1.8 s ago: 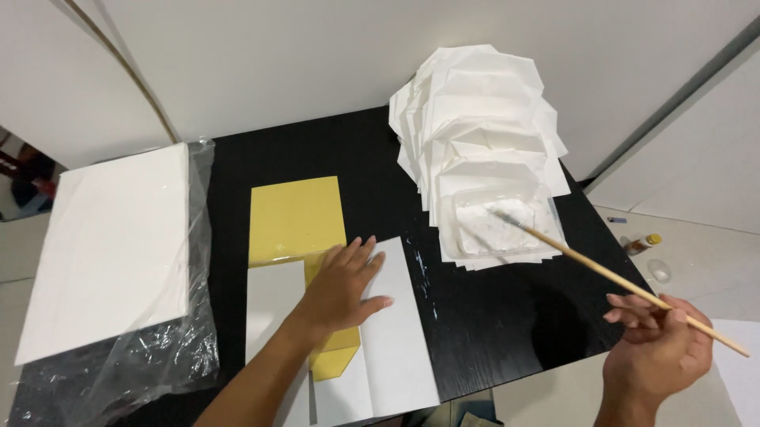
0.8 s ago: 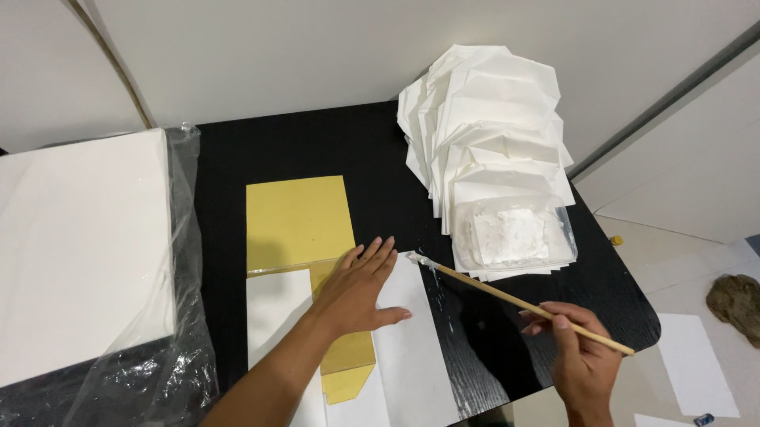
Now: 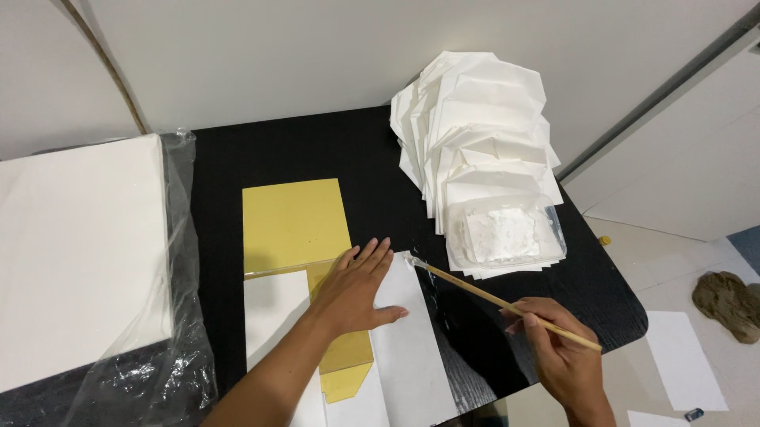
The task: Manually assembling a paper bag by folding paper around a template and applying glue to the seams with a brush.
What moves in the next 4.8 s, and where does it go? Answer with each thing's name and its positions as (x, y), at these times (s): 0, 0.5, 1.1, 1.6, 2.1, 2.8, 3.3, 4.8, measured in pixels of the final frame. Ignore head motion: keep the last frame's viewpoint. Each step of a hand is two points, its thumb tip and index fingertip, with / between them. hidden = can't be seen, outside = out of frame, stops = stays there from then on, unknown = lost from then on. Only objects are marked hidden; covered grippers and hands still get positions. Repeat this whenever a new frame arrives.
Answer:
wooden glue brush: (505, 305) (522, 337) (503, 323) (510, 331) (525, 357) (522, 380) (550, 421) (600, 297)
right hand: (527, 316)/(513, 309) (547, 342)/(526, 345) (523, 331)/(503, 329) (532, 336)/(510, 337) (545, 360)/(526, 361) (548, 392)/(529, 389) outside/(566, 426) (640, 312)/(621, 309)

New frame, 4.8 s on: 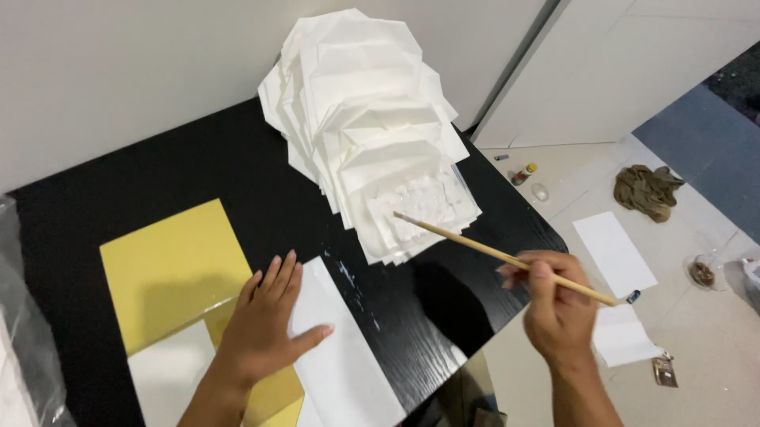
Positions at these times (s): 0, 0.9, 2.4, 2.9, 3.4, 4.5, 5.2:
wooden glue brush: (505, 257) (487, 239) (478, 340) (477, 360) outside (528, 416) (510, 281)
left hand: (329, 328)/(300, 266) (330, 326)/(298, 263) (325, 314)/(299, 260) (321, 310)/(299, 260) (323, 311)/(299, 259) (322, 310)/(300, 259) (312, 296)/(295, 266)
right hand: (542, 265)/(526, 264) (517, 241)/(500, 246) (519, 348)/(497, 337) (508, 362)/(486, 354) outside/(517, 422) (565, 415)/(536, 412) (536, 311)/(526, 290)

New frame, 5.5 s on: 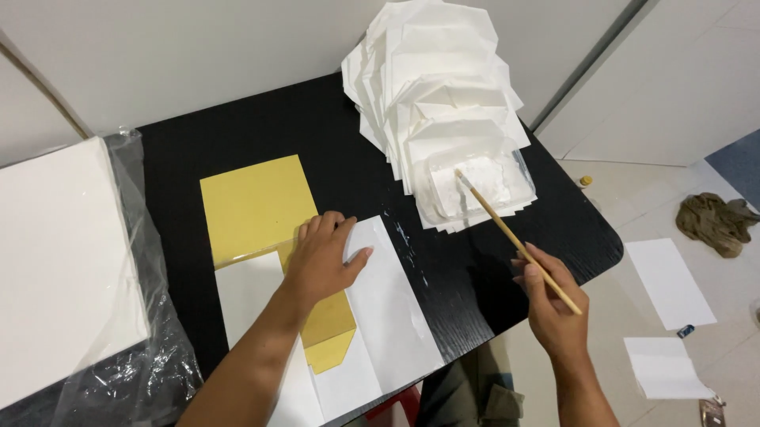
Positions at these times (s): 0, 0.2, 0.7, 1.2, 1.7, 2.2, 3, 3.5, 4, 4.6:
wooden glue brush: (519, 244) (509, 244) (508, 233) stops
white paper sheet bag: (332, 329) (332, 329) (332, 329) (334, 328) (335, 326) (331, 326) (324, 328) (312, 325) (296, 326) (301, 327)
left hand: (368, 248)/(355, 222) (370, 248)/(356, 223) (371, 247)/(353, 211) (366, 243)/(350, 203) (366, 241)/(355, 210) (329, 216)/(342, 194) (261, 319)/(250, 286) (265, 315)/(243, 285) (262, 310)/(248, 281) (267, 308)/(247, 274)
right hand: (530, 267)/(528, 245) (518, 276)/(530, 247) (524, 250)/(521, 245) (500, 270)/(514, 246) (437, 406)/(425, 386) (432, 391)/(416, 369) (430, 266)/(389, 269) (395, 250)/(364, 251) (331, 266)/(290, 275) (269, 299)/(267, 259)

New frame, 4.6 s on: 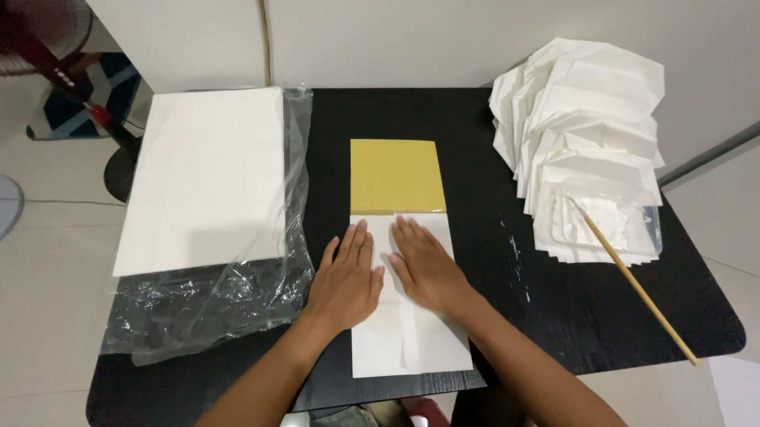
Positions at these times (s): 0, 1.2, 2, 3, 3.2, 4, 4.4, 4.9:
white paper sheet bag: (406, 292) (407, 318) (411, 319) (410, 301) (410, 297) (411, 296) (407, 291) (407, 281)
yellow cardboard template: (399, 212) (398, 240) (399, 240) (391, 222) (390, 222) (392, 223) (391, 219) (396, 212)
left hand: (382, 265)/(369, 232) (356, 406)/(374, 355) (404, 426)/(376, 352) (398, 371)/(391, 327) (390, 347)/(397, 311) (403, 323)/(406, 296) (401, 300)/(398, 271) (406, 280)/(387, 245)
right hand: (391, 257)/(393, 224) (465, 400)/(458, 349) (447, 408)/(453, 351) (462, 358)/(428, 311) (459, 348)/(426, 301) (428, 315)/(414, 303) (446, 294)/(420, 272) (430, 287)/(418, 271)

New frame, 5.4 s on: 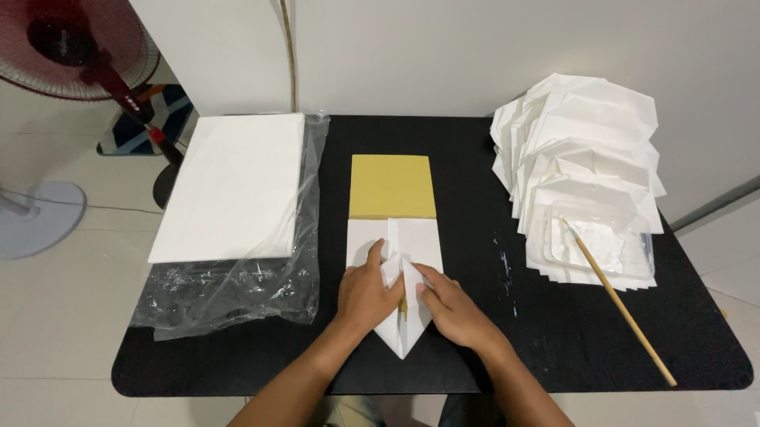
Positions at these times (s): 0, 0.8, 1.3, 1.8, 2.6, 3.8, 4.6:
left hand: (402, 274)/(382, 243) (389, 267)/(378, 238) (389, 265)/(372, 234) (398, 265)/(386, 235) (400, 289)/(402, 277) (407, 323)/(412, 270) (417, 303)/(415, 262)
right hand: (420, 283)/(410, 263) (411, 269)/(414, 258) (403, 262)/(403, 254) (405, 256)/(404, 250) (410, 252)/(416, 246) (403, 334)/(409, 283) (400, 332)/(409, 280)

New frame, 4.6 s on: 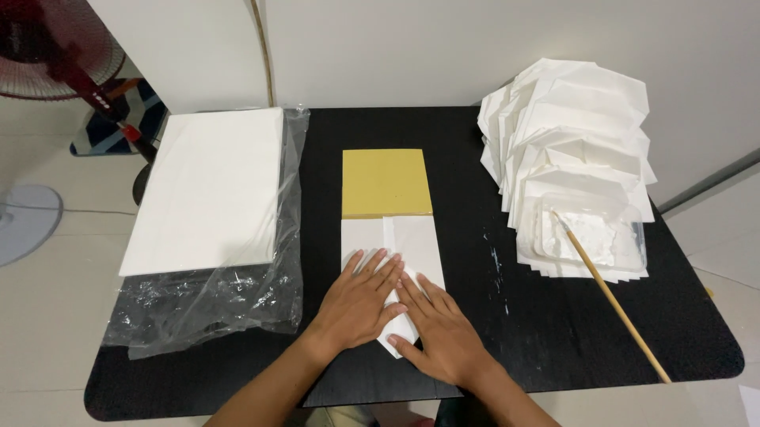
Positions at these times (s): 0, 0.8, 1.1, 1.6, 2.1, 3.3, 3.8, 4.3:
wooden glue brush: (610, 297) (610, 297) (610, 297) (610, 297) (610, 297) (610, 297) (695, 281) (706, 289)
white paper sheet bag: (393, 279) (392, 278) (393, 280) (393, 284) (393, 288) (390, 292) (362, 296) (343, 299)
left hand: (406, 306)/(402, 263) (388, 274)/(382, 241) (383, 275)/(377, 266) (380, 289)/(380, 278) (377, 289)/(379, 287) (368, 326)/(394, 300) unknown
right hand: (389, 338)/(397, 282) (405, 287)/(405, 263) (408, 276)/(408, 264) (416, 285)/(408, 275) (420, 287)/(412, 286) (572, 337)/(603, 322) (708, 288)/(691, 282) (721, 287)/(697, 287)

